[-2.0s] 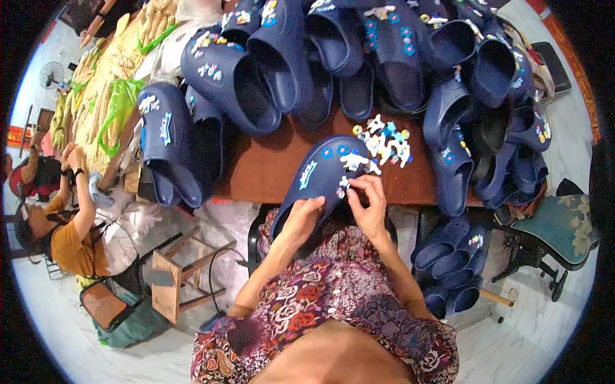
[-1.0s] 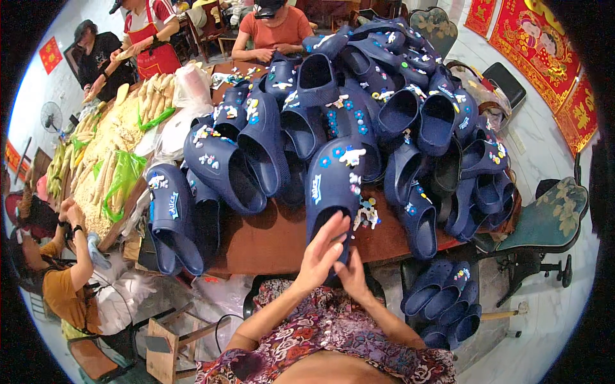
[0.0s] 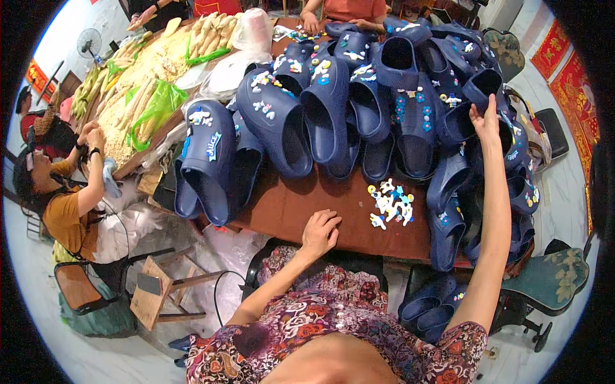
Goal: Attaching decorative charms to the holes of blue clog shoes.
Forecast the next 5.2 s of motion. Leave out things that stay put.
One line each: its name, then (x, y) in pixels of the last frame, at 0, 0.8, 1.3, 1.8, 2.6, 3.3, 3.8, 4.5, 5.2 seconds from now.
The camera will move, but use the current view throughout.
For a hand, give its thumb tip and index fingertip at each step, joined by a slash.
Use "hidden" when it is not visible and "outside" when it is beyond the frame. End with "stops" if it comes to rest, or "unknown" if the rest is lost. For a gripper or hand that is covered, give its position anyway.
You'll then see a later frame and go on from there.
navy clog with open holes: (426, 298) (426, 298) (425, 288) (423, 291) (415, 266) (337, 224) (334, 220) (337, 214) (330, 220)
left hand: (336, 229)/(339, 218) (328, 222)/(335, 213) (326, 219)/(333, 210) (329, 219)/(335, 210) (328, 218)/(334, 209) (325, 229)/(325, 211) (320, 222)/(320, 210) (331, 248)/(337, 242) (328, 220)/(332, 220)
right hand: (490, 94)/(481, 99) (464, 123)/(466, 116) (419, 292)/(429, 285) (441, 289)/(443, 283) (443, 243)/(441, 236) (342, 221)/(346, 210) (337, 242)/(352, 223) (376, 225)/(381, 218) (378, 223)/(385, 218)

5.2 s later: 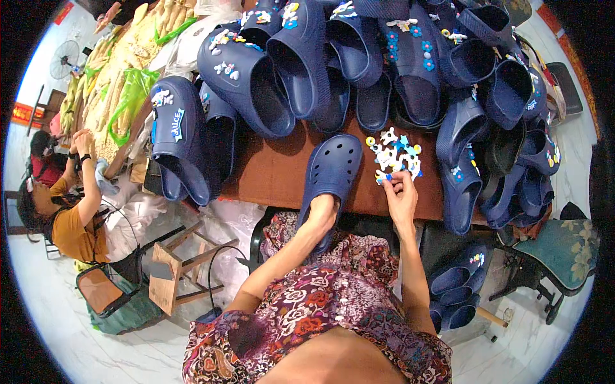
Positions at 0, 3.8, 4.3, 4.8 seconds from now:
white long-eared character charm: (382, 178) (358, 168) stops
right hand: (385, 181)/(393, 175) (367, 170)/(361, 161) (369, 169)/(362, 156) (369, 175)/(370, 163)

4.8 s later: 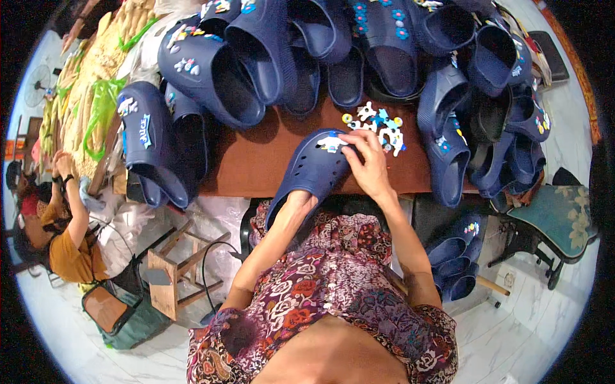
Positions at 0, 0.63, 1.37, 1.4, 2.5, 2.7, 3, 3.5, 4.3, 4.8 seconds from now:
blue Alice banner charm: hidden hidden hidden hidden (336, 155) (319, 162) (314, 153) (319, 152) (317, 174) (312, 179)
right hand: (346, 150)/(345, 137) (402, 150)/(407, 137) (396, 133)/(396, 122) (394, 131)/(394, 119) (350, 152)/(345, 148) (330, 158)/(325, 153) (325, 152)/(321, 146) (328, 150)/(326, 146) (324, 168)/(321, 166) (318, 174)/(321, 167)

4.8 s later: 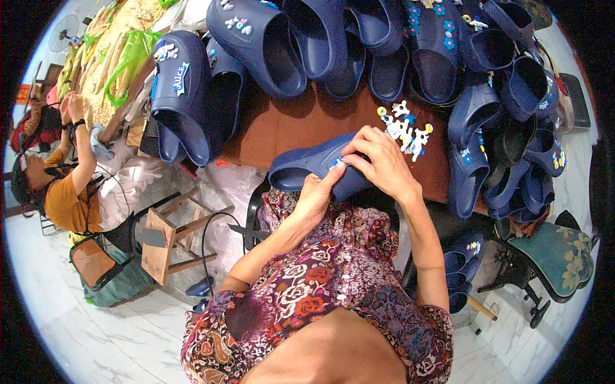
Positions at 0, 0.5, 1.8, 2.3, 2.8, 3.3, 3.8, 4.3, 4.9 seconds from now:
navy clog with open holes: (323, 167) (323, 168) (335, 165) (332, 163) (337, 163) stops
white long-eared character charm: hidden hidden (375, 150) (371, 141) (370, 137) (369, 137) (370, 139) stops
blue Alice banner charm: (340, 163) (342, 168) (337, 151) (333, 143) (332, 147) (333, 150) (332, 153) (334, 159) (333, 158)
yellow ring charm: (429, 128) (429, 128) (429, 128) (429, 128) (427, 131) (415, 145) (387, 154) stops
left hand: (341, 164)/(344, 158) (342, 168)/(345, 160) (328, 157)/(337, 156) (347, 182)/(344, 166) (354, 172)/(351, 159) (348, 178)/(352, 168) (350, 187)/(355, 172) (353, 195)/(357, 177) (355, 190)/(358, 175)
right hand: (348, 159)/(352, 153) (348, 163)/(353, 158) (380, 158)/(391, 142) (414, 151)/(415, 142) (433, 137)/(435, 124) (414, 150)/(419, 141) (384, 158)/(392, 151) (385, 159)/(394, 155) (381, 161)/(388, 154)

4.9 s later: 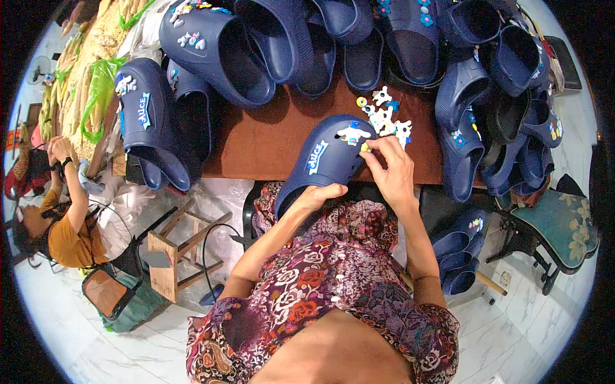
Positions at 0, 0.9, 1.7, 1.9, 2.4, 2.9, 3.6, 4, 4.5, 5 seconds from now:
white long-eared character charm: (353, 133) (361, 138) (359, 139) (358, 139) (361, 139) (349, 128) (342, 126) stops
yellow ring charm: (365, 147) (372, 152) (368, 147) (370, 150) (371, 151) (363, 141) (360, 139) stops
blue flower charm: hidden hidden hidden hidden hidden hidden hidden hidden (389, 104) (371, 151)
left hand: (343, 186)/(345, 170) (352, 194)/(346, 187) unknown
right hand: (365, 154)/(371, 145) (369, 152)/(372, 124) (365, 150)/(373, 127) (367, 155)/(379, 143) (369, 155)/(377, 147) (362, 145)/(372, 128) (374, 147)/(380, 133) (402, 137)/(405, 123) (396, 108)/(396, 100) (374, 152)/(372, 145)

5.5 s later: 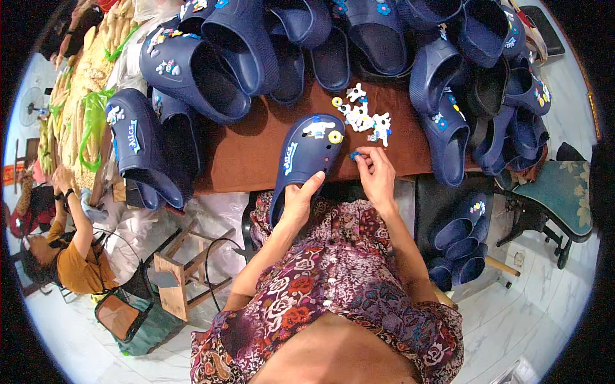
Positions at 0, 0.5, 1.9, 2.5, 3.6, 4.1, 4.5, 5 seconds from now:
blue flower charm: (355, 156) (361, 146) (361, 146) hidden (362, 144) (336, 155) (333, 158) (333, 152)
yellow ring charm: (337, 101) (337, 101) (337, 101) (341, 100) (351, 136) (351, 136) (351, 136) hidden
left hand: (320, 173)/(311, 160) (319, 174)/(313, 162) (322, 175)/(313, 163) (326, 175)/(316, 163) (324, 174)/(314, 162) (325, 177)/(320, 161) (325, 177)/(318, 160) (328, 184)/(318, 163)
right hand: (358, 157)/(359, 151) (387, 138)/(388, 133) (363, 122)/(364, 112) (342, 105)/(345, 96) (366, 148)/(367, 140) (340, 163)/(342, 155) (338, 164)/(340, 156) (337, 152)/(338, 146)

